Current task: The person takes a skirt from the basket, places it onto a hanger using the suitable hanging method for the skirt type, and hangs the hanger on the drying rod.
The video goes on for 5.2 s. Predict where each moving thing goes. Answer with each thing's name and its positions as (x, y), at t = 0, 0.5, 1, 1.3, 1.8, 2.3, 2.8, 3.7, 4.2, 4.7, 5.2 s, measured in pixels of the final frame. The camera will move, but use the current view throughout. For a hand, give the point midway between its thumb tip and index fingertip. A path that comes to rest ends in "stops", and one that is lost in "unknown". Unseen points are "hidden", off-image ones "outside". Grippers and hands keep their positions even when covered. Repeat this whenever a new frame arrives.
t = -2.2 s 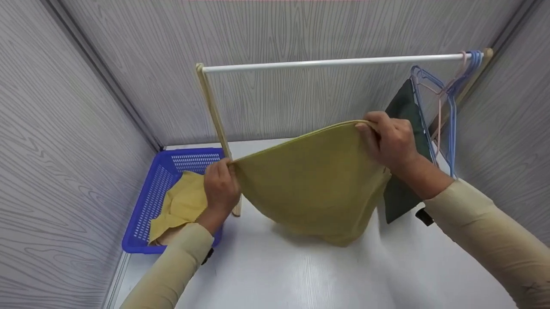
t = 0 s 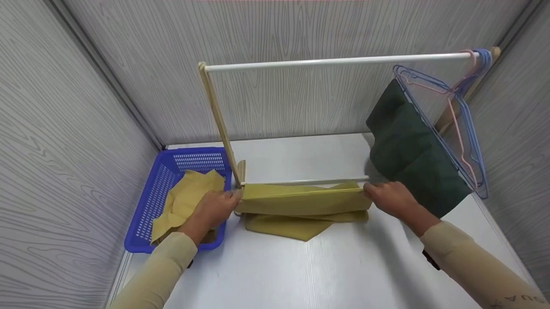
mustard yellow skirt: hidden (304, 209) (310, 210) (308, 210) (313, 202) (313, 194) (305, 187) (305, 187) (302, 177) stops

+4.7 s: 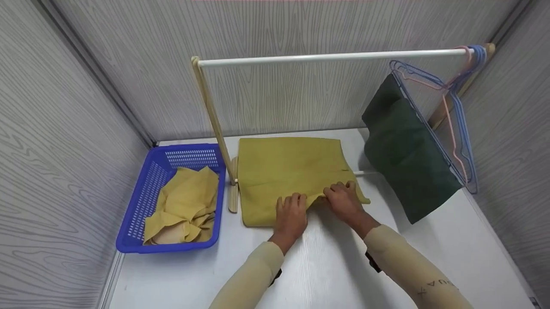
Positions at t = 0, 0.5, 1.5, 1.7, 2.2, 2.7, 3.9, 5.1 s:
mustard yellow skirt: (297, 176) (294, 174) (294, 200) stops
blue wire hanger: hidden hidden hidden hidden hidden hidden (453, 129) (447, 119)
left hand: (300, 199) (252, 202) unknown
right hand: (322, 193) (326, 194) (346, 225) (343, 225) (341, 224) (353, 189) (454, 127) (457, 125)

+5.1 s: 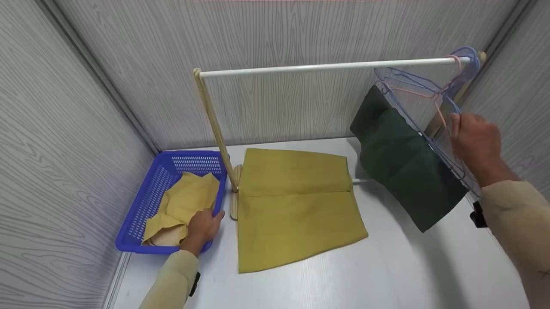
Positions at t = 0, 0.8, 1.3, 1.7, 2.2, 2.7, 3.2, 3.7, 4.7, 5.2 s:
blue wire hanger: (443, 116) (437, 115) (430, 108) (421, 122) (425, 117) (429, 130) (422, 146) (429, 165) (398, 216) (396, 216)
right hand: (454, 121) (448, 116) (445, 111) (427, 121) (433, 116) (437, 127) (427, 146) (432, 159) (394, 204) (391, 205)

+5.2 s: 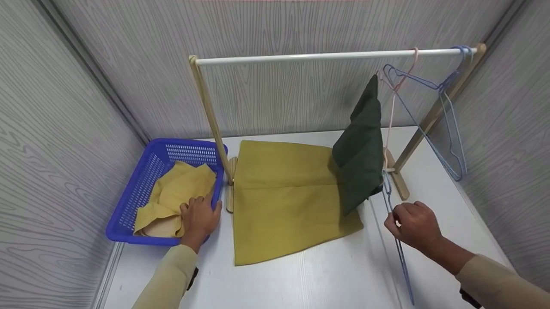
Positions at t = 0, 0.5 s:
blue wire hanger: (394, 223) (369, 226)
right hand: (390, 211) (364, 219)

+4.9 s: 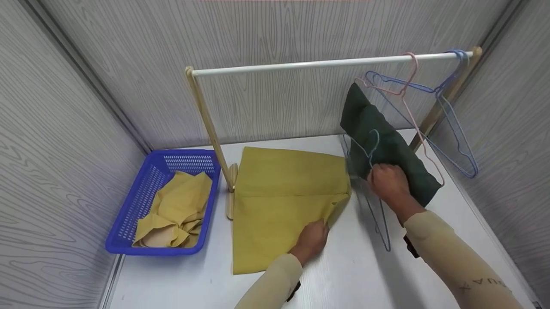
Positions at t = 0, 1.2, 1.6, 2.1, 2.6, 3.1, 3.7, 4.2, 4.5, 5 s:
blue wire hanger: (368, 183) (350, 188) (346, 191) (343, 198) (337, 203) (331, 205) (326, 208) (319, 211) (318, 211) (310, 207)
left hand: (322, 224) (314, 203) (326, 224) (329, 225) (322, 230) (307, 194) (314, 193) (311, 193) (309, 193) (304, 186)
right hand: (371, 171) (353, 178) (349, 181) (340, 185) (332, 193) (327, 198) (320, 205) (339, 201) (339, 206) (340, 207)

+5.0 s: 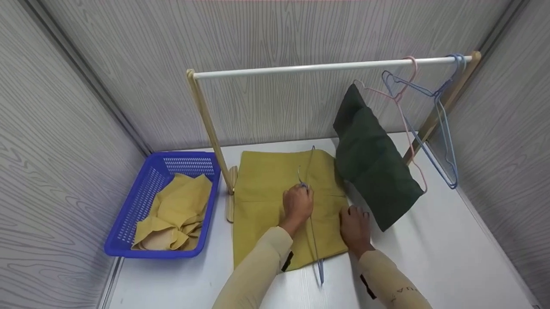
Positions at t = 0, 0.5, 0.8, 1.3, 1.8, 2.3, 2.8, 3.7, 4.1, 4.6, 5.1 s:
mustard yellow skirt: (288, 210) (288, 210) (289, 210) (289, 210) (289, 210) (289, 210) (292, 209) (291, 199) (317, 173) (340, 152) (352, 142)
blue wire hanger: (310, 209) (302, 208) (300, 207) (292, 207) (288, 208) (289, 209) (290, 208) (304, 178) (332, 148) (364, 125) (382, 111)
left hand: (304, 189) (297, 186) (296, 184) (288, 182) (283, 183) (285, 185) (286, 184) (262, 172) (218, 195) (198, 214) (197, 226)
right hand: (340, 210) (340, 208) (340, 209) (341, 209) (338, 209) (337, 210) (310, 209) (307, 192) (338, 165) (368, 142) (388, 130)

